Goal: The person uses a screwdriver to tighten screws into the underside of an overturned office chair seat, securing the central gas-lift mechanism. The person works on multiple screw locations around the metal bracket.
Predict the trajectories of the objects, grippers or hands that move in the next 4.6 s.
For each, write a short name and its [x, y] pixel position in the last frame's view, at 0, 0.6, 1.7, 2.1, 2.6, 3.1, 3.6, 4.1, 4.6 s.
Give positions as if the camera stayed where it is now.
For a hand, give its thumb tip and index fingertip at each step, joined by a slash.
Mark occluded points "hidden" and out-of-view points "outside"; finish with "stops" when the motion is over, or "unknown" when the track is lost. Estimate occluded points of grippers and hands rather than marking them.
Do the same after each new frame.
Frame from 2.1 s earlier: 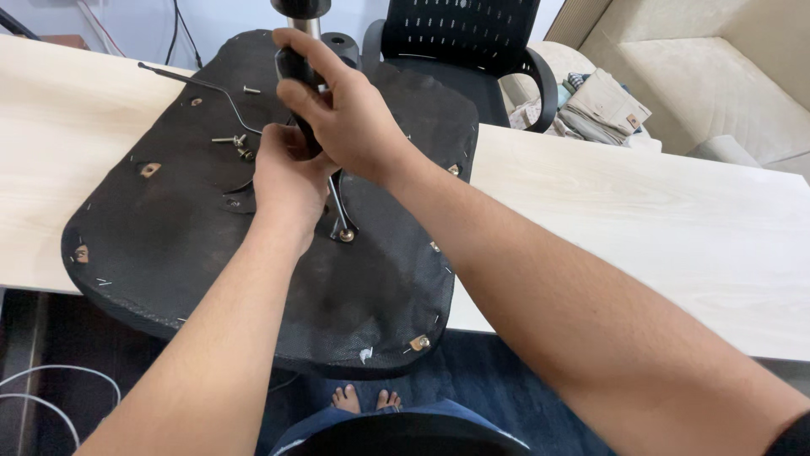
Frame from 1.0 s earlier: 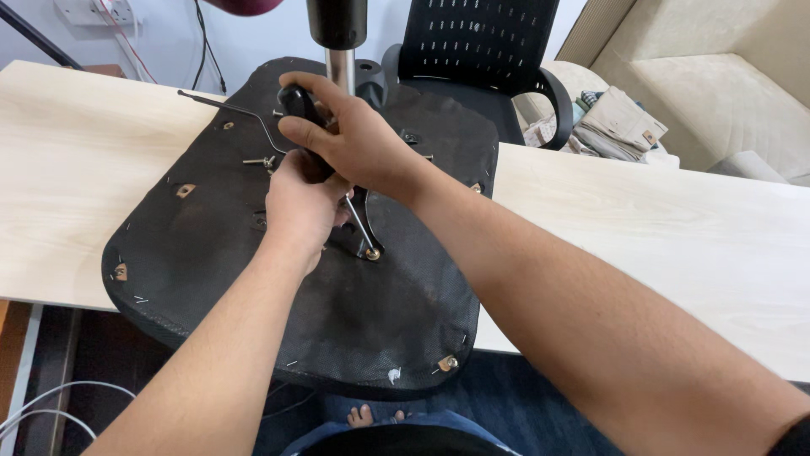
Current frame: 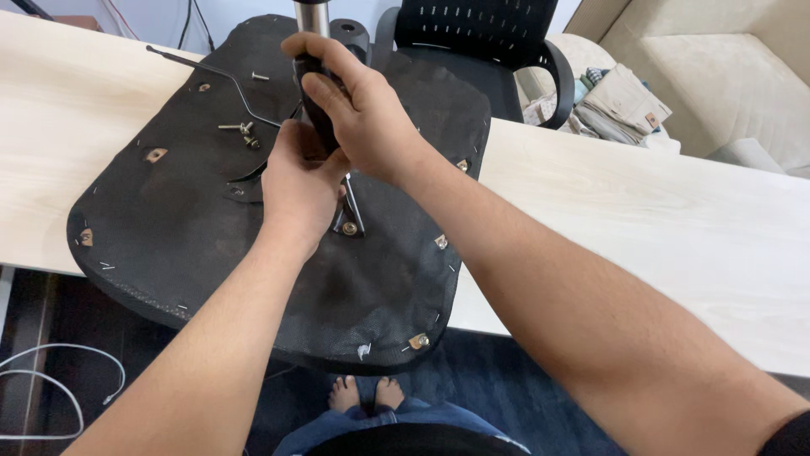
black-handled screwdriver: [327, 137] [365, 134] [371, 140] [350, 140] [350, 136] [345, 133] [342, 133] stops
left hand: [352, 152]/[330, 153] [375, 240]/[361, 217] [362, 226]/[356, 212] stops
right hand: [310, 85]/[292, 52] [341, 113]/[358, 27] [356, 88]/[366, 49] [323, 89]/[325, 52] [330, 69]/[326, 51] [321, 67]/[324, 44] [322, 58]/[311, 37] [320, 60]/[305, 35] [331, 50]/[311, 38]

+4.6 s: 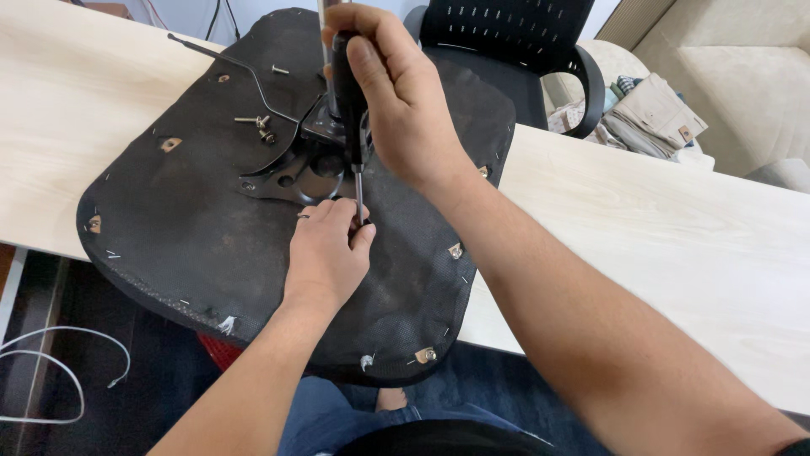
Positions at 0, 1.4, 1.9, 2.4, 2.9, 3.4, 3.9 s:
black-handled screwdriver: [352, 129] [346, 130] [344, 131] [340, 136] [342, 134] [338, 131] [332, 128]
left hand: [369, 228]/[362, 218] [369, 229]/[360, 222] [362, 217]/[364, 213] [370, 226]/[354, 231] [359, 184]/[359, 183] [364, 154]/[356, 146] [360, 136]/[347, 132]
right hand: [349, 44]/[328, 30] [319, 71]/[324, 22] [319, 60]/[319, 22] [313, 48]/[298, 21] [324, 49]/[304, 15] [325, 52]/[310, 10] [315, 53]/[306, 11]

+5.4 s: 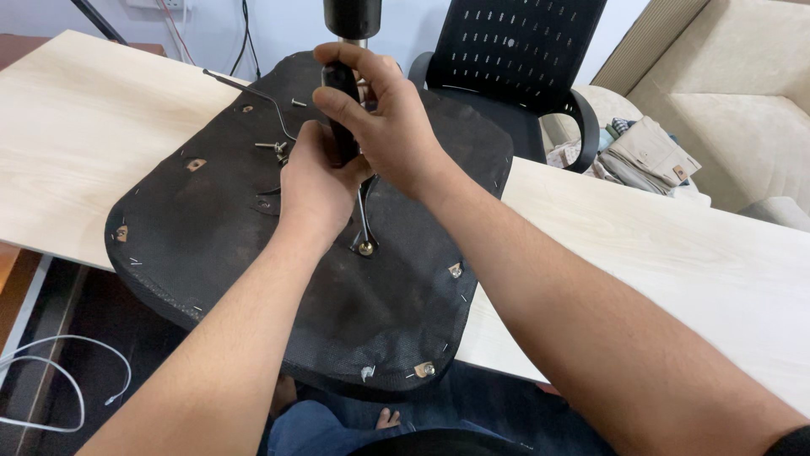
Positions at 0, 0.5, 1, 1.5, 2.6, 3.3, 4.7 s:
left hand: [372, 157]/[343, 151] [371, 155]/[342, 153] [378, 159]/[356, 148] [375, 158]/[363, 158] [378, 158]/[362, 153] [389, 173]/[357, 167] [379, 168]/[356, 158]
right hand: [322, 99]/[321, 56] [329, 95]/[327, 54] [331, 91]/[336, 50] [344, 82]/[331, 50] [340, 80]/[322, 48] [334, 85]/[336, 54] [323, 98]/[321, 58]

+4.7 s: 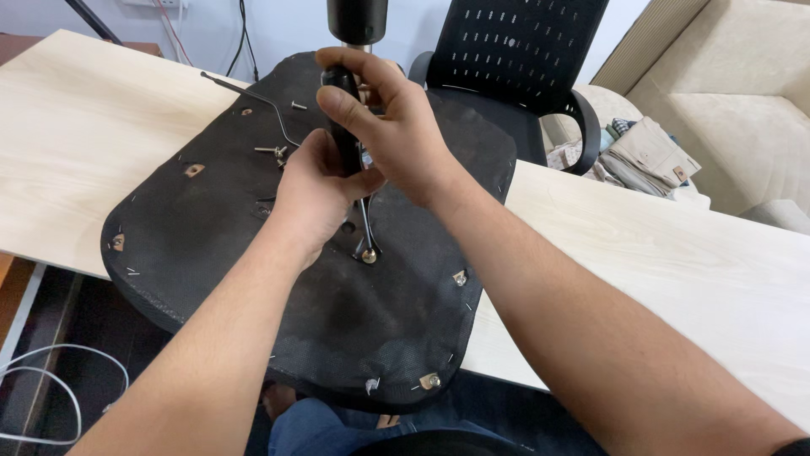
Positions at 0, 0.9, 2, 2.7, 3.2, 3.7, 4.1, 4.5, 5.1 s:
left hand: [381, 171]/[357, 161] [376, 164]/[365, 156] [382, 178]/[355, 159] [373, 173]/[370, 162] [367, 165]/[364, 161] [368, 167]/[361, 147] [364, 164]/[354, 148] [370, 161]/[355, 152] [376, 167]/[363, 157]
right hand: [324, 100]/[321, 58] [329, 88]/[324, 48] [321, 98]/[321, 61] [325, 85]/[317, 51] [334, 82]/[322, 56] [321, 90]/[307, 57] [320, 87]/[304, 56] [339, 87]/[326, 58] [332, 83]/[320, 46]

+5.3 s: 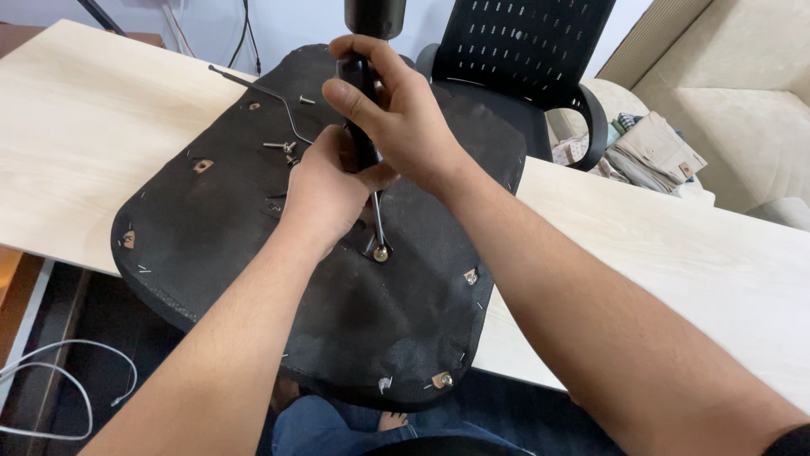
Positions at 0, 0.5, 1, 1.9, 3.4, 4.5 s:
black-handled screwdriver: [366, 152] [355, 148] [351, 150] [364, 146] [365, 146] [322, 150]
left hand: [392, 171]/[363, 161] [384, 158]/[370, 148] [380, 158]/[375, 145] [384, 151]/[375, 146] [386, 161]/[364, 151] [333, 155]/[327, 143]
right hand: [332, 94]/[336, 53] [326, 85]/[322, 46] [333, 88]/[319, 44] [337, 82]/[347, 41] [342, 86]/[343, 39] [320, 136]/[318, 98]

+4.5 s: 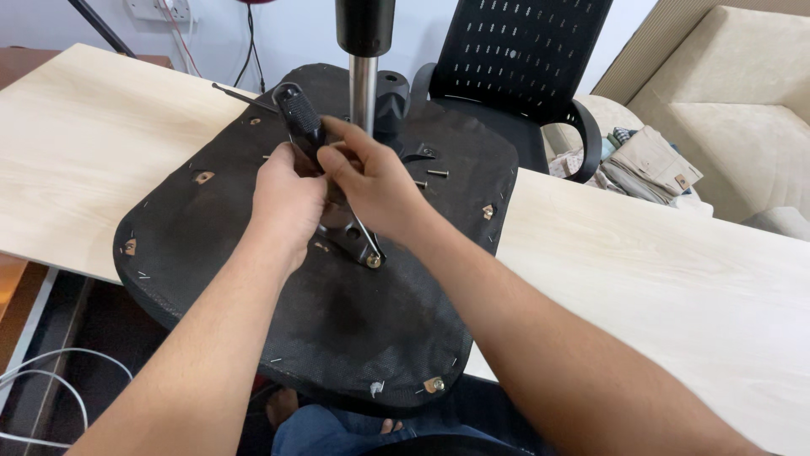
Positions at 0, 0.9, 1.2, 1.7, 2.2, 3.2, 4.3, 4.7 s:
black-handled screwdriver: [323, 165] [417, 168] [405, 172] [407, 169] [403, 167] [383, 170] [347, 171] [362, 169]
left hand: [333, 170]/[327, 158] [376, 259]/[371, 233] [382, 258]/[375, 253] [385, 259]/[378, 254] [385, 261]/[376, 260] [384, 264]/[379, 258] [388, 265]/[380, 262] [389, 266]/[380, 265]
right hand: [320, 152]/[319, 116] [410, 152]/[428, 115] [408, 162]/[451, 81] [408, 172]/[441, 85] [405, 161]/[434, 72] [387, 173]/[384, 82] [314, 104]/[300, 83] [339, 89]/[327, 85]

